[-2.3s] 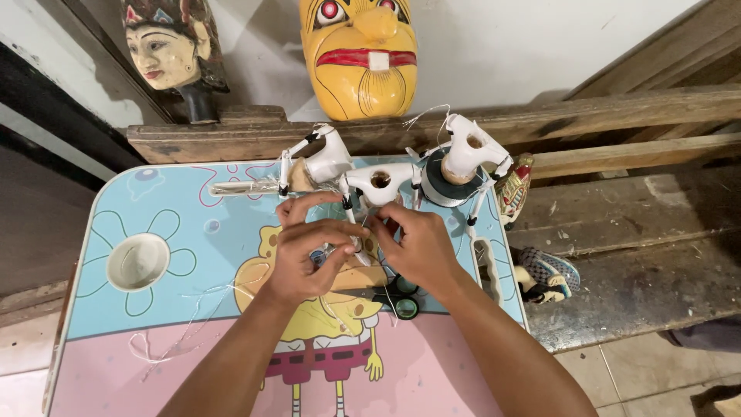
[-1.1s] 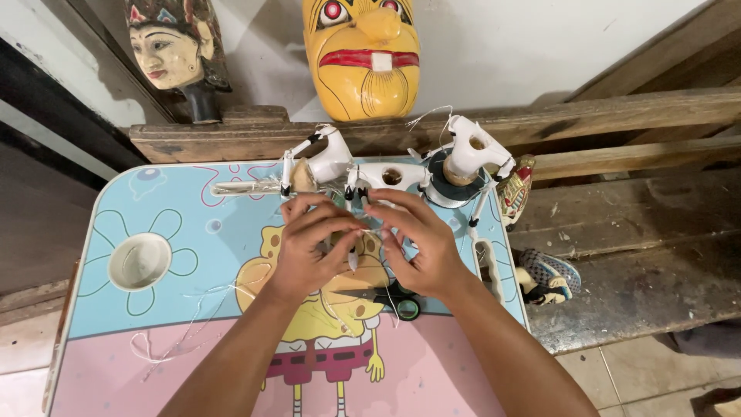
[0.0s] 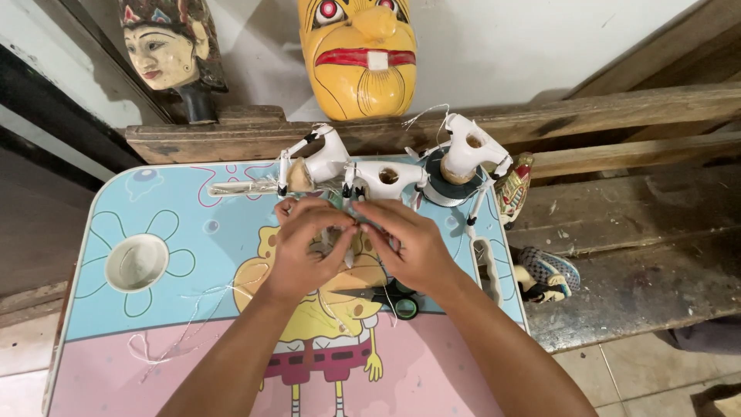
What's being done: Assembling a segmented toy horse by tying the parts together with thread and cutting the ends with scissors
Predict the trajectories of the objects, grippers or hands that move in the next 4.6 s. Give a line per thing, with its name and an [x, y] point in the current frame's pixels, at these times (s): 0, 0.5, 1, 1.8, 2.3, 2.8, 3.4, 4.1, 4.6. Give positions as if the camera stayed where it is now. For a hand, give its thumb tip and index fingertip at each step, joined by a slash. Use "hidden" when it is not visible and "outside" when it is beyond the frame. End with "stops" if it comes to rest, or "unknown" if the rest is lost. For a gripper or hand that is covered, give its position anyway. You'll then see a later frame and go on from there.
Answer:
left hand: [351, 223]/[352, 218] [351, 220]/[345, 217] [352, 219]/[344, 215] [347, 217]/[345, 217] [343, 212]/[336, 211] [343, 212]/[337, 213] [337, 214]/[335, 223] stops
right hand: [363, 223]/[349, 202] [368, 219]/[356, 212] [362, 218]/[352, 211] [362, 223]/[358, 214] [357, 219]/[347, 207] [357, 221]/[354, 216] stops

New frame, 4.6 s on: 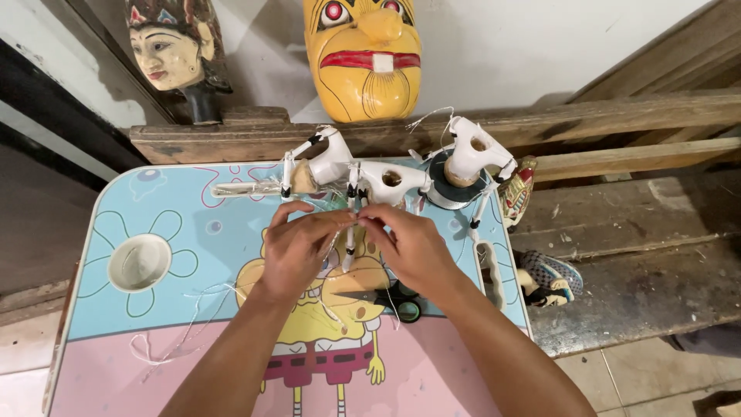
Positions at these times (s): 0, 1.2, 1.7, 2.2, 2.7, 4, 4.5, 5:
black and green scissors: [387, 298] [387, 298] [387, 298] [387, 298] [388, 296] [381, 258] [378, 250] [376, 245]
left hand: [344, 216]/[340, 227] [340, 211]/[335, 213] [328, 209]/[318, 227] [326, 213]/[324, 205] [337, 221]/[337, 217] [344, 217]/[344, 217] stops
right hand: [366, 222]/[356, 215] [375, 217]/[368, 218] [377, 218]/[371, 218] [405, 288]/[406, 280] [415, 303]/[406, 288] [399, 268]/[374, 276] [391, 262]/[364, 262] [387, 256]/[368, 264]

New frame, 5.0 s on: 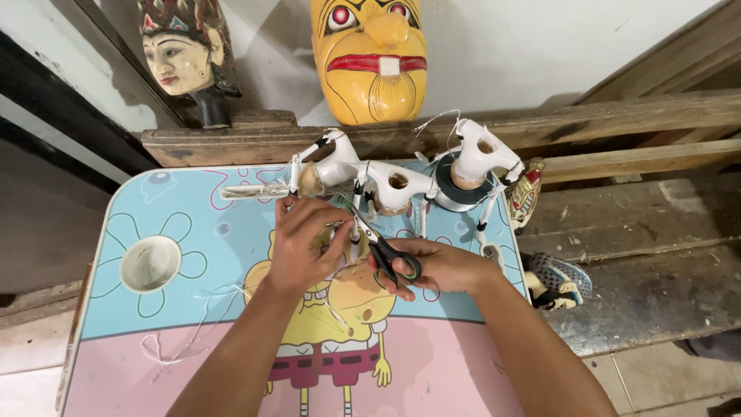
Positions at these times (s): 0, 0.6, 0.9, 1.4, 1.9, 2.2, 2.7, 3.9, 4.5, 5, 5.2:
black and green scissors: [381, 248] [382, 247] [386, 253] [398, 249] [392, 246] [392, 245] [393, 244] [391, 242] [393, 240] [403, 250] [404, 264]
left hand: [351, 219]/[351, 222] [348, 217]/[349, 219] [343, 226]/[342, 225] [354, 227]/[341, 195] [356, 222]/[355, 210] [354, 220]/[355, 213] [357, 221]/[358, 214] [353, 215]/[355, 214] stops
right hand: [392, 259]/[373, 267] [391, 260]/[380, 271] [397, 260]/[375, 270] [412, 253]/[395, 271] [402, 252]/[388, 268] [401, 249]/[391, 269] [402, 250]/[397, 270] [403, 243]/[386, 262] [404, 243]/[393, 260] [403, 262]/[404, 274] [406, 290]/[405, 265]

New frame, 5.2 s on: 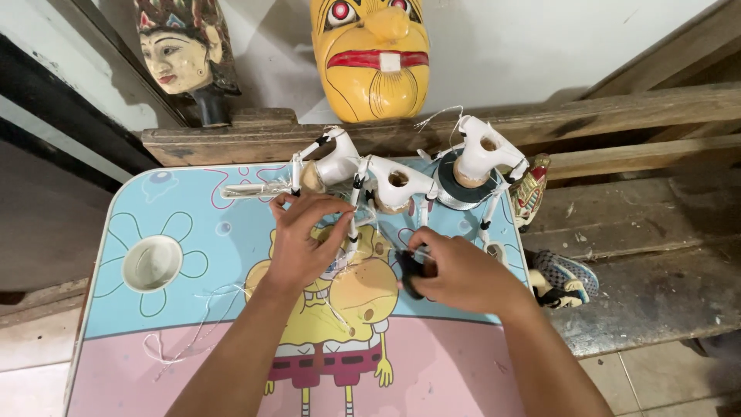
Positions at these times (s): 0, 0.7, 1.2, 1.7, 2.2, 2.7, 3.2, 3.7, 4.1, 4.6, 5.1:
black and green scissors: [405, 263] [388, 297] stops
left hand: [349, 214]/[353, 212] [349, 215]/[349, 214] [350, 214]/[351, 211] [349, 213]/[353, 209] [350, 212]/[350, 211] [349, 213]/[349, 212] [330, 213]/[337, 196] [339, 217]/[345, 191] [347, 216]/[347, 183] [352, 215]/[338, 178] [343, 207]/[347, 182]
right hand: [408, 288]/[407, 263] [414, 294]/[405, 283] [372, 217]/[364, 200] [367, 212]/[359, 207] [369, 215]/[365, 213] [369, 218]/[363, 213] [380, 229]/[369, 216] [384, 201]/[418, 165] [391, 207]/[418, 163] [404, 212]/[412, 172] [374, 216]/[375, 217]

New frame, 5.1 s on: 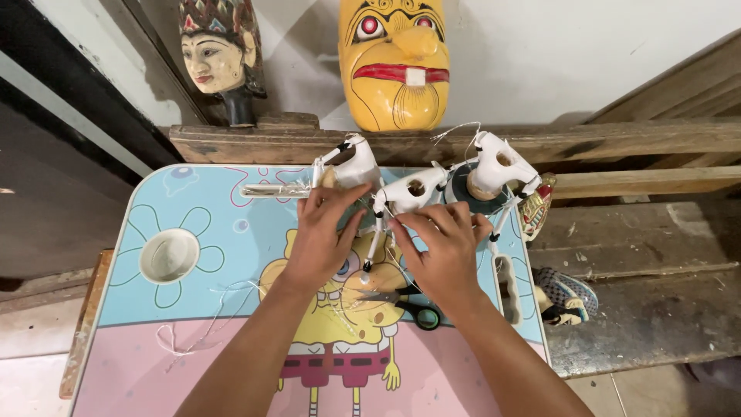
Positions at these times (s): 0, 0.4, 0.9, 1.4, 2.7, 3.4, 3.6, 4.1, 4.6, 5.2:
black and green scissors: [402, 300] [402, 300] [402, 300] [402, 300] [415, 296] [409, 266] [402, 261] [395, 251] stops
left hand: [362, 211]/[369, 187] [359, 206]/[365, 200] [354, 206]/[358, 206] [360, 208]/[365, 207] [368, 218]/[369, 214] stops
right hand: [394, 221]/[396, 221] [405, 213]/[403, 216] [421, 199]/[420, 204] [425, 200]/[422, 205] [438, 314]/[428, 284] [408, 298]/[414, 281] [402, 289]/[404, 274] [406, 276]/[392, 255] [411, 271]/[394, 252] [414, 269]/[396, 253]

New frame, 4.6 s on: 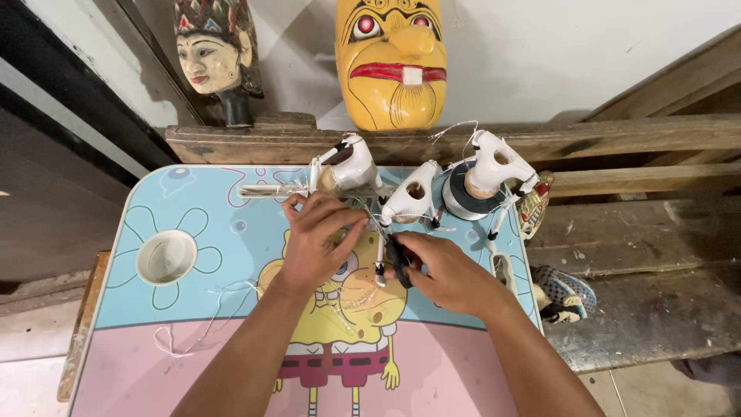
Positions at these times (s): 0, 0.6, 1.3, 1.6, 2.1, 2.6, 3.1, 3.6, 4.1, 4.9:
black and green scissors: [393, 249] [395, 248] [409, 260] [398, 255] [398, 248] [430, 264] [420, 267] [420, 285] [420, 263] [416, 250]
left hand: [364, 218]/[369, 218] [362, 218]/[370, 217] [360, 219]/[362, 220] [363, 221]/[365, 222] [362, 220]/[368, 220] [363, 219]/[367, 203] [370, 217]/[374, 213] [369, 216]/[373, 214] [371, 218]/[370, 202] [368, 217]/[371, 207]
right hand: [410, 270]/[393, 251] [413, 268]/[395, 253] [403, 285]/[406, 271] [403, 281]/[397, 265] [412, 269]/[397, 262] [422, 292]/[426, 275] [418, 296]/[419, 277] [417, 312]/[416, 292] [416, 293]/[421, 278] [425, 274]/[417, 247]

